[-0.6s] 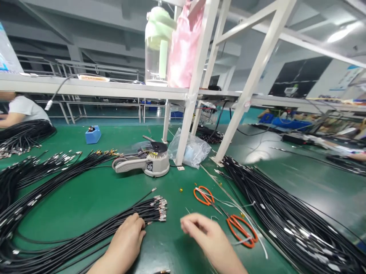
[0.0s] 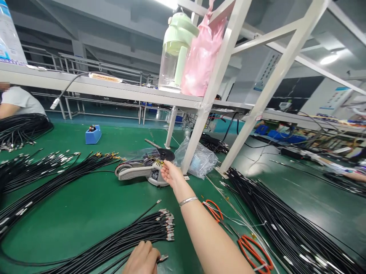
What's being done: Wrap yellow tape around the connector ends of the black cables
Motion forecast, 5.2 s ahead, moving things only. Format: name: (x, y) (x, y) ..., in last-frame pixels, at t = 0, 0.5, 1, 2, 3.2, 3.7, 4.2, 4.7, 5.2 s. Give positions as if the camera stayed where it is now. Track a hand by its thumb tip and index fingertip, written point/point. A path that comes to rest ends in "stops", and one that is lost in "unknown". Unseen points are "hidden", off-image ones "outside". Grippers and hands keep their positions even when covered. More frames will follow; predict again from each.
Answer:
black cable with metal connector: hidden (163, 254) (164, 249) (166, 265) (164, 258) (165, 265) (163, 263) (163, 267) outside
piece of yellow tape: hidden (163, 166) (169, 267) (163, 269) (161, 263) (161, 270) (159, 269) (158, 271) outside
right hand: (164, 161)/(163, 162) (165, 161)/(164, 162) (173, 269)/outside (163, 272)/outside (175, 272)/(168, 260) outside outside outside outside

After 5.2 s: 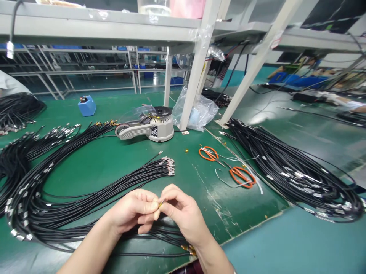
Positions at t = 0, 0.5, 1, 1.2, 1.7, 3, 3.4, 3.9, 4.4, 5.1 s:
black cable with metal connector: (161, 203) (172, 200) (180, 222) (203, 233) (203, 233) hidden hidden hidden hidden hidden
black cable with metal connector: hidden hidden hidden hidden (172, 187) (165, 177) (171, 178) (173, 184) stops
piece of yellow tape: (160, 205) (169, 201) (176, 222) (200, 233) (200, 233) hidden hidden hidden hidden hidden
piece of yellow tape: hidden hidden hidden hidden hidden (157, 119) (174, 188) stops
left hand: (160, 204)/(156, 217) (172, 201)/(171, 206) (162, 199)/(162, 206) (137, 189)/(138, 188) (141, 196)/(143, 201) (164, 181)/(167, 176) (166, 188)/(172, 182) (164, 195)/(176, 193) (164, 194)/(177, 188) (163, 194)/(175, 184)
right hand: (159, 203)/(158, 204) (174, 197)/(174, 203) (188, 217)/(191, 231) (184, 190)/(179, 186) (161, 161)/(157, 155) (158, 113)/(157, 116) (174, 188)/(175, 196) (169, 186)/(174, 197) stops

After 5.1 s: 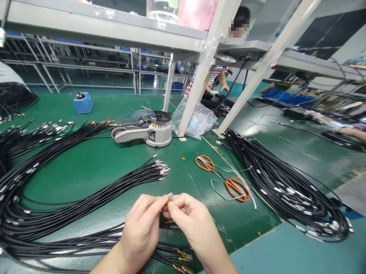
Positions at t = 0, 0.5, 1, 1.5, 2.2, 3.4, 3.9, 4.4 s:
black cable with metal connector: (170, 196) (166, 193) (166, 194) (165, 195) (164, 193) (167, 214) (178, 216) (196, 251)
piece of yellow tape: (168, 200) (166, 200) (165, 197) (163, 199) (161, 196) (166, 215) (179, 233) (193, 250)
left hand: (157, 207)/(172, 197) (158, 201)/(164, 200) (158, 203)/(164, 199) (163, 198)/(162, 208) (163, 196)/(161, 209) (172, 219)/(166, 233) (180, 221)/(179, 234) (142, 187)/(144, 185)
right hand: (164, 201)/(170, 211) (167, 202)/(163, 203) (165, 200)/(166, 204) (168, 201)/(166, 207) (166, 198)/(163, 205) (169, 214)/(169, 219) (183, 216)/(187, 227) (209, 218)/(200, 209)

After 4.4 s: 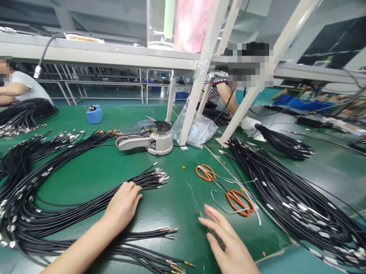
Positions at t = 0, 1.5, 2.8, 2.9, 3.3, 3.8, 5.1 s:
black cable with metal connector: hidden (162, 194) (166, 203) (167, 202) (164, 200) (163, 198) (160, 199)
piece of yellow tape: hidden hidden (165, 206) (166, 205) (162, 202) (161, 201) (157, 202)
left hand: (140, 194)/(142, 192) (151, 197)/(157, 189) (153, 211)/(167, 204) (153, 211)/(166, 203) (154, 207)/(160, 199) (153, 206)/(158, 200) (158, 201)/(157, 213)
right hand: (205, 230)/(197, 220) (153, 126)/(153, 127) (160, 205)/(163, 215) (160, 205)/(163, 216) (161, 203)/(160, 209) (163, 203)/(164, 206) (160, 204)/(158, 209)

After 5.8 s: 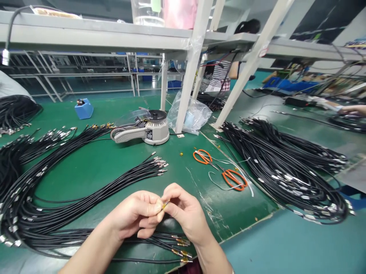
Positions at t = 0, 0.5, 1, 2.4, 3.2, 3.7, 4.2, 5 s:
black cable with metal connector: (165, 204) (176, 202) (184, 220) (186, 224) hidden hidden hidden hidden
black cable with metal connector: hidden hidden hidden (162, 178) (176, 193) (175, 197) (176, 197) (173, 193)
piece of yellow tape: (164, 206) (174, 202) hidden (183, 224) hidden hidden hidden hidden
piece of yellow tape: hidden hidden hidden hidden (180, 204) (175, 202) (175, 200) (171, 197)
left hand: (164, 206)/(159, 219) (174, 203)/(172, 214) (183, 216)/(181, 233) (154, 175)/(157, 179) (169, 196)/(174, 193) (165, 202)/(175, 204) (164, 205)/(178, 202) (161, 198)/(170, 192)
right hand: (162, 204)/(163, 204) (179, 197)/(179, 207) (185, 215)/(189, 226) (148, 126)/(146, 130) (178, 203)/(175, 210) (175, 202)/(176, 215) (173, 201)/(176, 215) (178, 203)/(168, 198)

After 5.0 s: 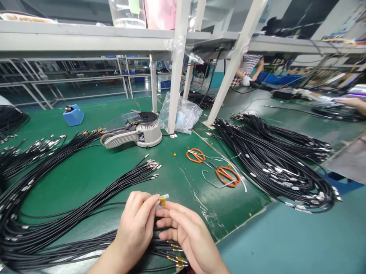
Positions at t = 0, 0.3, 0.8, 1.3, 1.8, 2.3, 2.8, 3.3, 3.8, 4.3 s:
black cable with metal connector: (165, 196) (164, 194) (164, 198) (162, 195) (160, 199) (164, 215) (173, 210) (179, 226) hidden hidden
piece of yellow tape: (162, 200) (162, 199) (162, 201) (159, 199) (158, 202) (161, 217) (168, 222) (175, 226) hidden hidden
left hand: (152, 203)/(160, 196) (154, 204)/(160, 196) (157, 200)/(159, 208) (157, 196)/(155, 209) (160, 201)/(154, 216) (164, 216)/(157, 230) (173, 211)/(176, 219) (159, 187)/(165, 190) (148, 177)/(152, 178) (147, 175)/(151, 174)
right hand: (168, 207)/(159, 202) (164, 200)/(163, 201) (164, 204)/(161, 206) (162, 201)/(159, 205) (160, 203)/(159, 207) (163, 212)/(160, 218) (176, 209)/(178, 217) (183, 217)/(187, 228) (151, 127)/(149, 130) (135, 120)/(136, 122)

